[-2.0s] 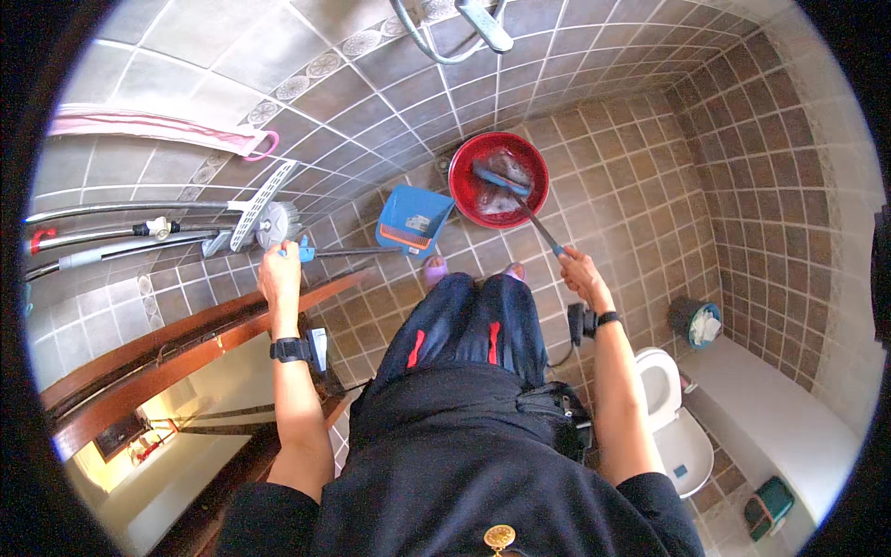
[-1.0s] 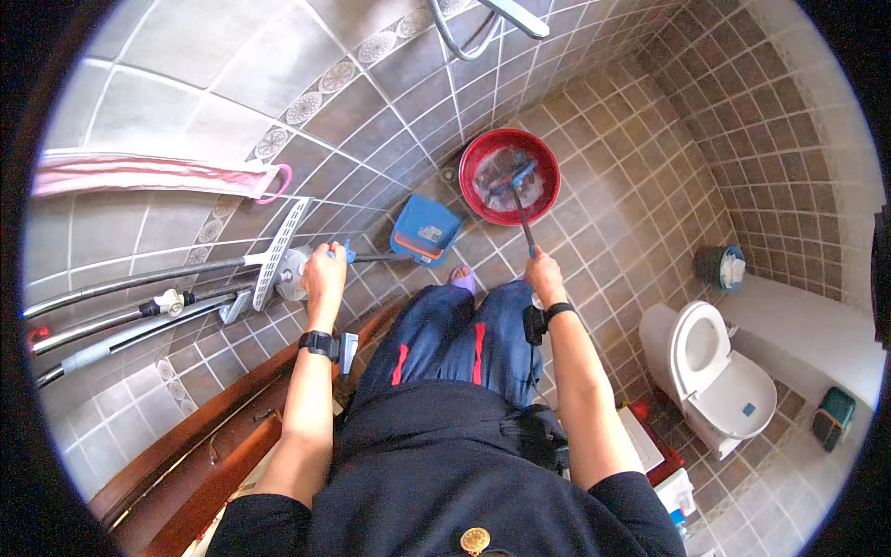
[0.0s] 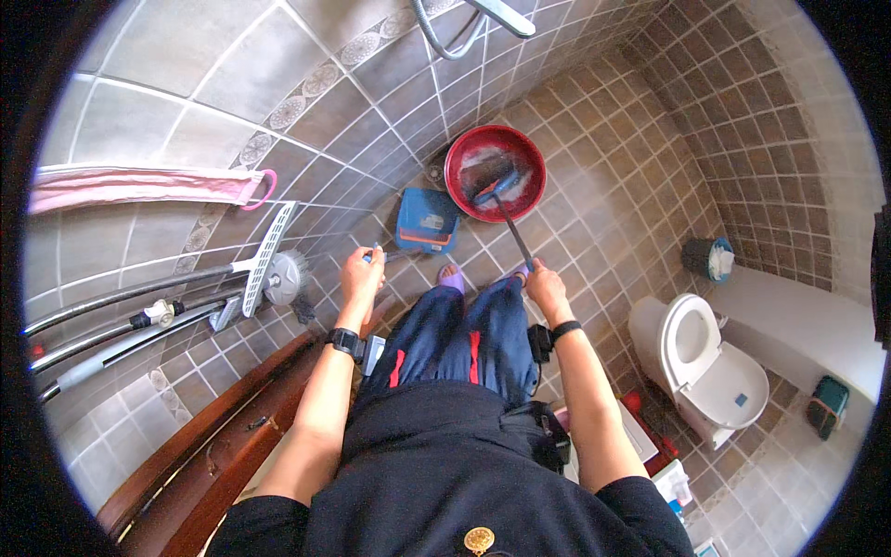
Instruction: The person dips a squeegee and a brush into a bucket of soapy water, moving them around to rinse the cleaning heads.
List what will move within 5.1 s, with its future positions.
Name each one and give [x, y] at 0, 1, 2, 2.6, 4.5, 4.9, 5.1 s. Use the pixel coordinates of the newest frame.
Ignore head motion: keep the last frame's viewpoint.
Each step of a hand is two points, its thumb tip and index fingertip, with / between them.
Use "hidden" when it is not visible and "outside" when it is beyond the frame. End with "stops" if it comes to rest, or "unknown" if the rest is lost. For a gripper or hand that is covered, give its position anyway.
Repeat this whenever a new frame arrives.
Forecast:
right hand: [530, 269]/[534, 258] [559, 281]/[559, 260] [528, 242]/[534, 240] [561, 278]/[560, 278] [576, 267]/[576, 271] [539, 263]/[538, 256] [528, 245]/[527, 240]

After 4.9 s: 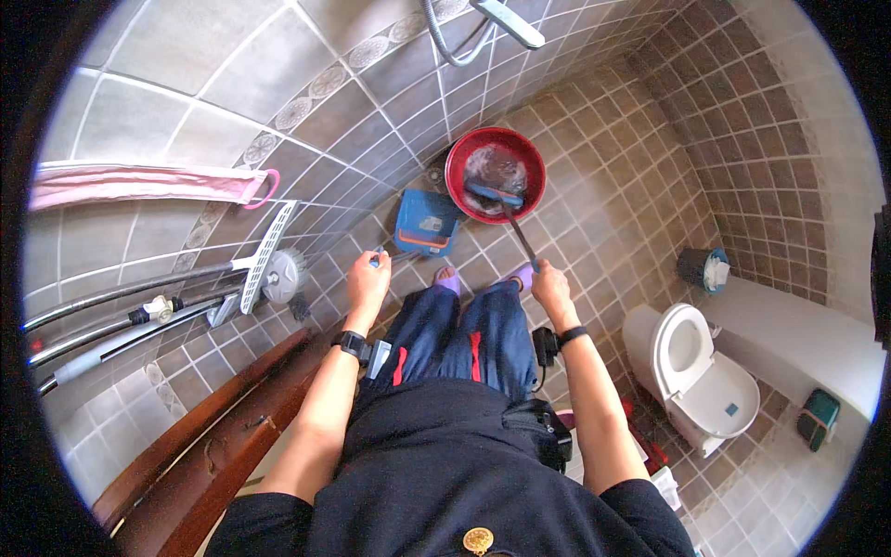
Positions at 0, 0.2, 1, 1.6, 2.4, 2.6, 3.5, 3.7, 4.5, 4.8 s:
blue long-handled broom: [500, 198] [502, 184] [510, 180] [506, 192] [504, 181] [491, 191] [498, 178] [512, 182] [508, 190] [503, 178]
right hand: [539, 271]/[538, 264] [529, 253]/[528, 248] [551, 253]/[553, 247] [529, 265]/[533, 254] [528, 254]/[529, 246] [546, 276]/[550, 261] [578, 290]/[572, 294] [575, 292]/[578, 286] [551, 269]/[555, 276] [538, 251]/[545, 259]

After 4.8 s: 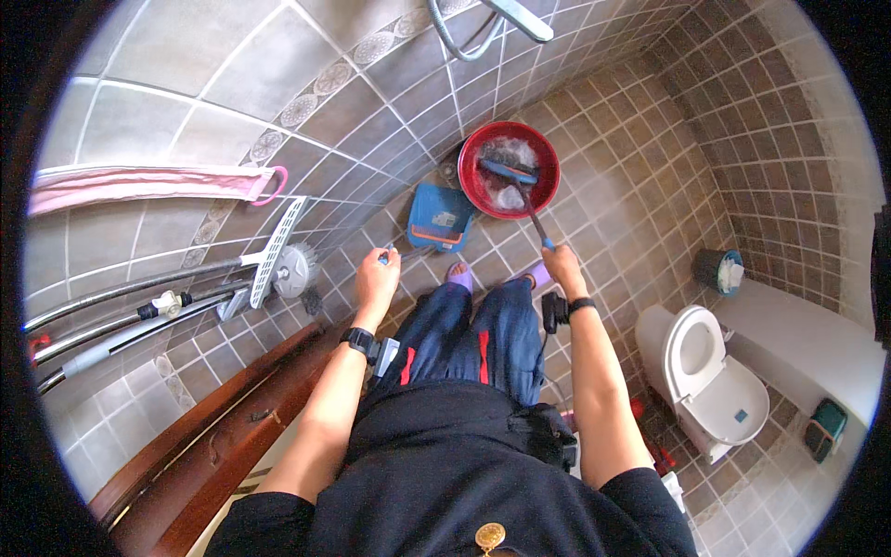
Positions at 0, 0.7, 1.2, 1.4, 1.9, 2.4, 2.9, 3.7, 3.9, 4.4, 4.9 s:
right hand: [547, 248]/[554, 256] [560, 276]/[563, 268] [567, 272]/[567, 267] [546, 253]/[549, 249] [596, 312]/[597, 306] [604, 317]/[605, 290] [535, 260]/[538, 244] [559, 282]/[553, 258] [541, 267]/[541, 252] [594, 285]/[588, 275] [550, 257]/[555, 247]

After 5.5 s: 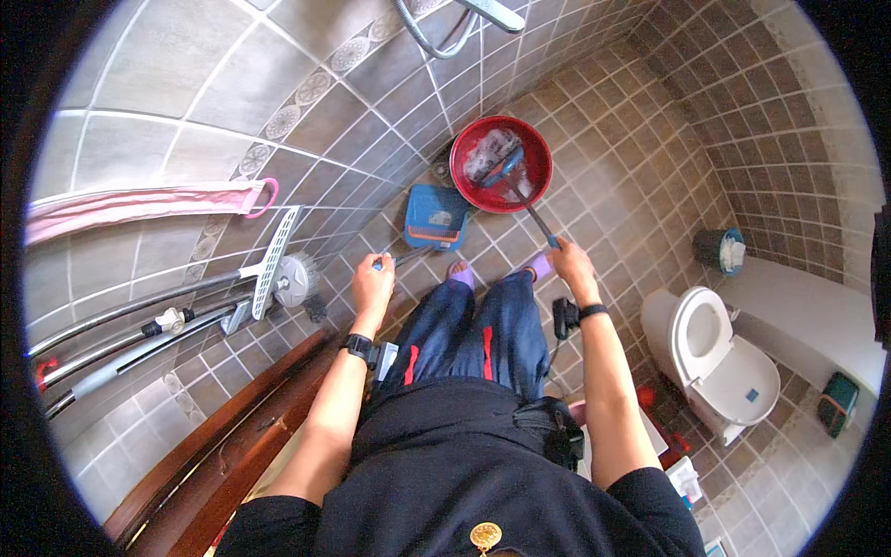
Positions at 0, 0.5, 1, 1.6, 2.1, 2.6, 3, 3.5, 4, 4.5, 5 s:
blue long-handled broom: [503, 168] [511, 167] [511, 190] [506, 174] [502, 178] [512, 180] [536, 174] [548, 171] [529, 154] [546, 161] [533, 171]
blue long-handled dustpan: [436, 217] [437, 217] [433, 219] [436, 216] [428, 221] [423, 233] [484, 201] [513, 173] [470, 153] [514, 168] [501, 156]
left hand: [385, 257]/[383, 261] [388, 254]/[386, 260] [388, 255]/[384, 261] [387, 257]/[384, 260] [388, 255]/[386, 262] [327, 273]/[323, 273] [347, 257]/[338, 252] [460, 146]/[441, 145] [486, 118]/[466, 113] [529, 134]/[509, 128] [482, 139]/[467, 136]
right hand: [554, 250]/[559, 239] [549, 242]/[552, 231] [560, 254]/[560, 252] [527, 235]/[530, 232] [577, 261]/[580, 253] [583, 238]/[586, 230] [587, 217]/[584, 213] [600, 229]/[599, 231] [591, 260]/[598, 247] [611, 255]/[615, 240] [571, 232]/[574, 236]

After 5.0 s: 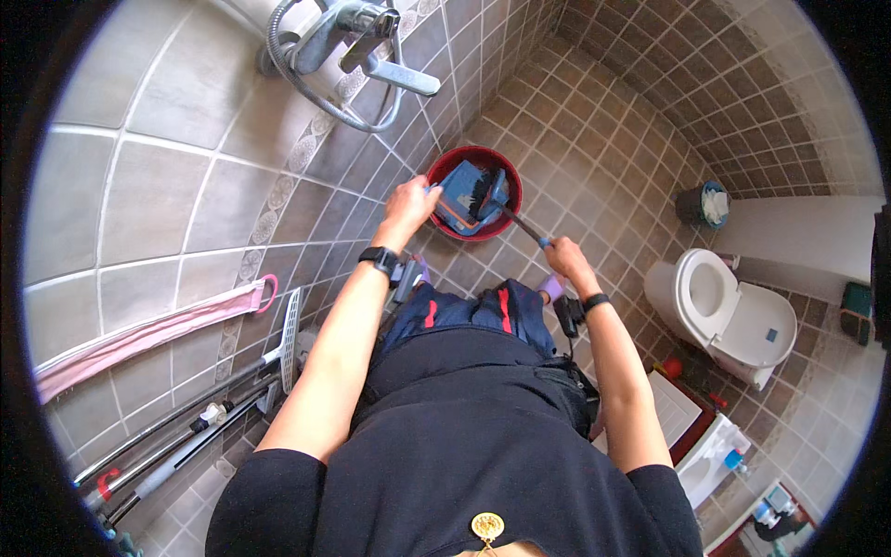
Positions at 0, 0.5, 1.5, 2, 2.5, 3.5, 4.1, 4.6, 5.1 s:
blue long-handled broom: [497, 201] [496, 199] [504, 204] [485, 199] [467, 199] stops
blue long-handled dustpan: [462, 199] [462, 197] [441, 227] [440, 222] [432, 225] [421, 232] stops
left hand: [440, 189]/[428, 189] [447, 182]/[431, 183] [430, 172]/[411, 169] [432, 179]/[412, 177] [425, 182]/[406, 183] [413, 193]/[397, 193] [421, 184]/[406, 187] [421, 188]/[404, 189] [423, 192]/[404, 192]
right hand: [545, 246]/[550, 248] [562, 249]/[565, 246] [585, 250]/[586, 245] [549, 242]/[547, 231] [537, 233]/[532, 230] [529, 201]/[527, 195] [510, 199]/[509, 195] [512, 210]/[512, 201] [521, 203]/[521, 194]

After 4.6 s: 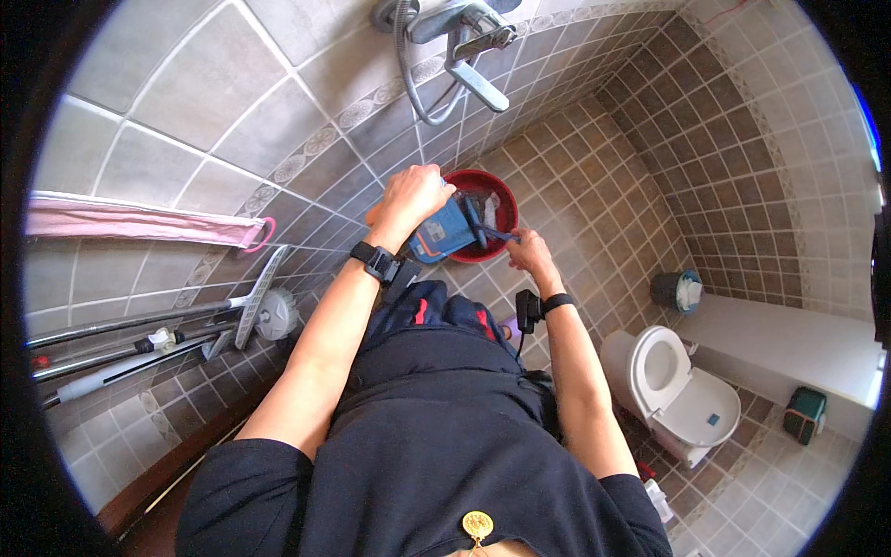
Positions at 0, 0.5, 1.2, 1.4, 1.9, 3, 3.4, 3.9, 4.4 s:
blue long-handled dustpan: [440, 233] [439, 235] [440, 233] [439, 234] [434, 233] [425, 238] [410, 237] [430, 232] [406, 250]
left hand: [449, 190]/[431, 186] [449, 194]/[430, 188] [448, 192]/[430, 188] [447, 191]/[429, 186] [443, 193]/[426, 189] [399, 187]/[379, 184] [385, 195]/[365, 190] [392, 187]/[371, 186] [385, 196]/[364, 192]
right hand: [515, 240]/[516, 232] [525, 236]/[527, 228] [531, 235]/[535, 229] [539, 229]/[543, 222] [547, 224]/[550, 219] [526, 234]/[525, 232] [510, 236]/[512, 229] [506, 245]/[509, 239] [504, 239]/[503, 230]

